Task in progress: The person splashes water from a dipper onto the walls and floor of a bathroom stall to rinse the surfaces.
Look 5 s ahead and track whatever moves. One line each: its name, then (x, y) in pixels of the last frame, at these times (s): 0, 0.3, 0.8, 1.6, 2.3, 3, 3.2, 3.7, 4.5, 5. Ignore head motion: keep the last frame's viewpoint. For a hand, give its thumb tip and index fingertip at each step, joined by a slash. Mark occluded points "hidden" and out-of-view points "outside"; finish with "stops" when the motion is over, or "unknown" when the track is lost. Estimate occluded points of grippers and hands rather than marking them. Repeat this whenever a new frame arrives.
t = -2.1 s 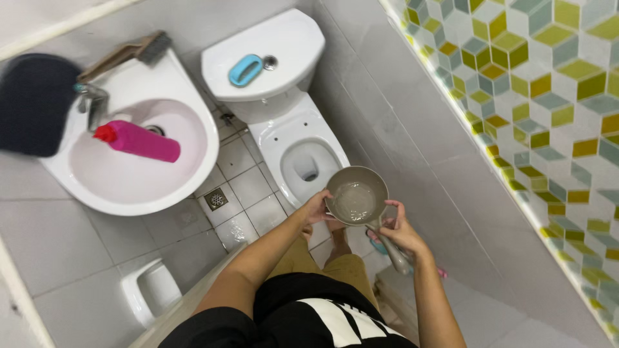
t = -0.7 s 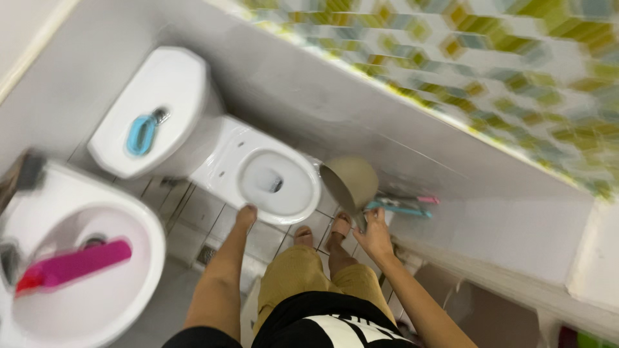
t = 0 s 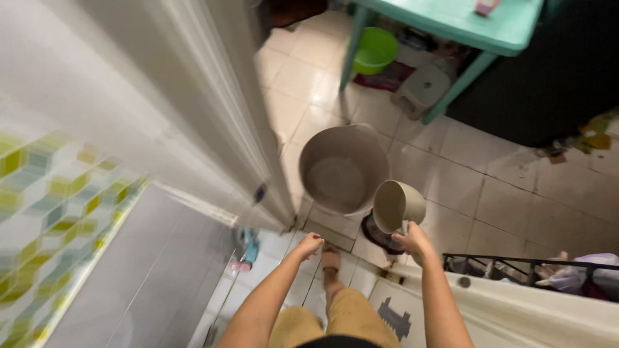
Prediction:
gray-beige plastic water dipper: (399, 207) (407, 169) (352, 151) (352, 165) (360, 161) (378, 209) (348, 230) (208, 338) outside outside
large gray-beige plastic tub: (343, 169) (359, 174) (347, 165) (350, 167) (357, 159) (358, 167) (358, 167) (358, 167) hidden hidden
left hand: (327, 241)/(317, 236) (353, 204)/(323, 205) (343, 203)/(327, 200) (329, 196)/(316, 198) (335, 192)/(323, 182) (321, 257)/(313, 252) (290, 262)/(284, 265) outside outside outside
right hand: (392, 234)/(404, 225) (408, 204)/(412, 192) (371, 169)/(370, 162) (346, 186)/(351, 185) (360, 186)/(362, 188) (402, 240)/(403, 240) (377, 256)/(381, 255) (261, 334)/(264, 327) outside outside

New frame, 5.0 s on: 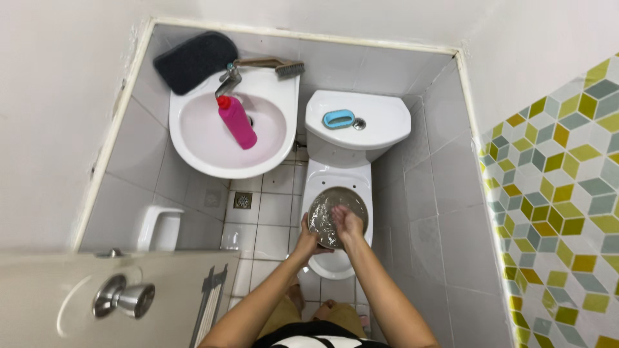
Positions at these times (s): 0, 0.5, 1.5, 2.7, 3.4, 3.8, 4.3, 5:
gray-beige plastic water dipper: (337, 217) (332, 200) (374, 198) (383, 198) (336, 191) (330, 201) (303, 193) (307, 205)
left hand: (316, 232)/(305, 214) (315, 215)/(301, 201) (357, 212)/(341, 198) (366, 213)/(351, 195) (323, 210)/(302, 198) (316, 219)/(299, 207) (293, 215)/(273, 207) (297, 223)/(277, 215)
right hand: (346, 208)/(340, 204) (351, 85)/(340, 79) (432, 80)/(426, 75) (396, 189)/(389, 184) (346, 56)/(342, 56) (341, 195)/(335, 193) (236, 15)/(227, 15) (317, 178)/(304, 177)

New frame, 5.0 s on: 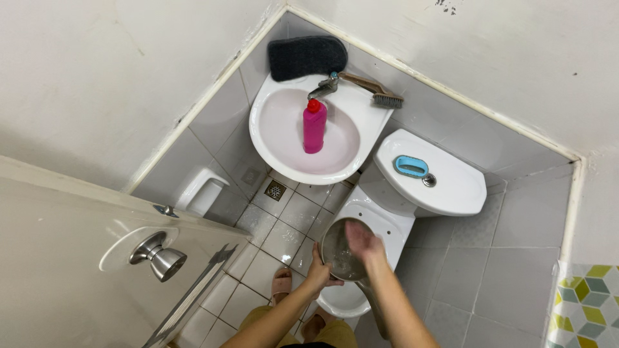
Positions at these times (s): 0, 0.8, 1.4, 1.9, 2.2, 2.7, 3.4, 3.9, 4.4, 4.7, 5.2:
gray-beige plastic water dipper: (347, 249) (354, 258) (351, 242) (341, 256) (330, 246) (335, 253) (322, 246) (304, 245) (299, 251) (298, 264) (295, 252)
left hand: (330, 262)/(313, 242) (334, 271)/(320, 249) (332, 259)/(317, 236) (328, 266)/(311, 247) (316, 262)/(297, 244) (318, 273)/(301, 252) (306, 267)/(289, 247) (292, 266)/(272, 249) (283, 277)/(265, 256) (285, 279)/(267, 263) (282, 273)/(262, 254)
right hand: (368, 227)/(355, 219) (364, 254)/(355, 249) (379, 201)/(373, 197) (352, 215)/(340, 208) (335, 150)/(323, 144) (346, 245)/(336, 242) (328, 228)/(319, 225) (279, 169)/(263, 164) (314, 239)/(306, 237) (295, 224)/(283, 220) (297, 225)/(287, 224)

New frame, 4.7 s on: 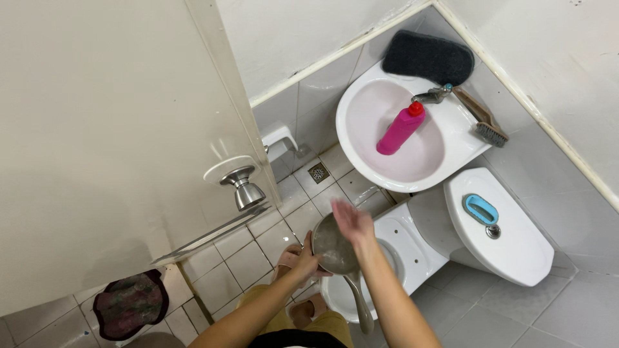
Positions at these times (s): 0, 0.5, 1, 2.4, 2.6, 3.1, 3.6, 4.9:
gray-beige plastic water dipper: (339, 245) (342, 233) (334, 241) (348, 239) (348, 249) (342, 237) (355, 250) (370, 237)
left hand: (323, 253)/(309, 232) (324, 246)/(308, 222) (320, 253)/(306, 230) (329, 254)/(314, 228) (328, 261)/(313, 235) (323, 249)/(308, 225) (338, 260)/(324, 234) (348, 249)/(337, 222)
right hand: (353, 206)/(341, 198) (353, 209)/(344, 203) (337, 180)/(325, 174) (359, 218)/(353, 213) (356, 245)/(348, 238) (384, 191)/(377, 186) (375, 230)/(367, 220) (410, 207)/(404, 200)

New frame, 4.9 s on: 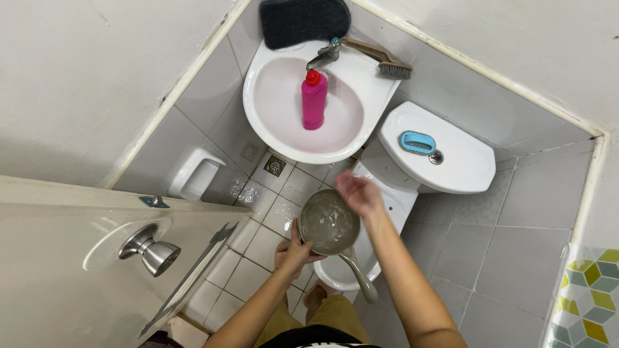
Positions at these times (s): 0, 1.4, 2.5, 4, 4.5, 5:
gray-beige plastic water dipper: (329, 222) (306, 229) (314, 226) (319, 231) (343, 203) (369, 199)
left hand: (311, 244)/(293, 220) (294, 248)/(272, 232) (301, 246)/(278, 228) (302, 255)/(279, 230) (322, 225)/(302, 194) (348, 217)/(329, 182)
right hand: (356, 176)/(348, 172) (318, 183)/(305, 177) (299, 98)/(282, 92) (329, 218)/(320, 216) (373, 169)/(357, 166) (379, 191)/(374, 186)

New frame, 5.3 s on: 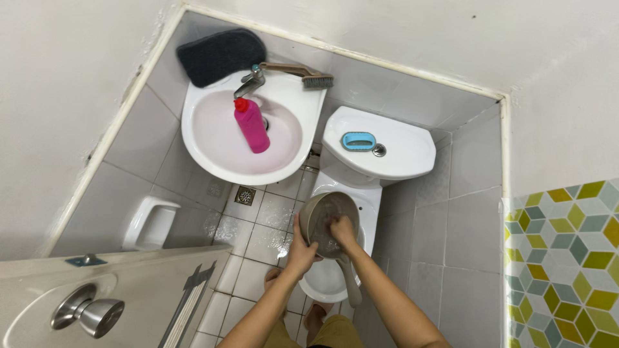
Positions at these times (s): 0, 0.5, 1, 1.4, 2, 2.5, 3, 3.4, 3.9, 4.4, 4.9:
gray-beige plastic water dipper: (330, 224) (323, 232) (349, 244) (356, 247) (366, 255) (362, 250) (387, 264) (371, 259) (374, 264) (365, 286) (388, 336)
left hand: (316, 245)/(293, 213) (312, 253)/(289, 232) (336, 264)/(314, 234) (342, 264)/(321, 235) (352, 273)/(332, 242) (348, 269)/(328, 237) (372, 281)/(354, 245) (355, 273)/(341, 239) (351, 271)/(353, 233) (344, 286)/(349, 253) (366, 333)/(377, 297)
right hand: (335, 217)/(329, 218) (416, 115)/(405, 104) (345, 235)/(344, 239) (479, 163)/(476, 147) (378, 231)/(381, 227) (407, 226)/(399, 221) (387, 244)/(381, 243) (389, 249)/(381, 245) (385, 251)/(377, 249) (459, 316)/(459, 301) (384, 323)/(381, 321)

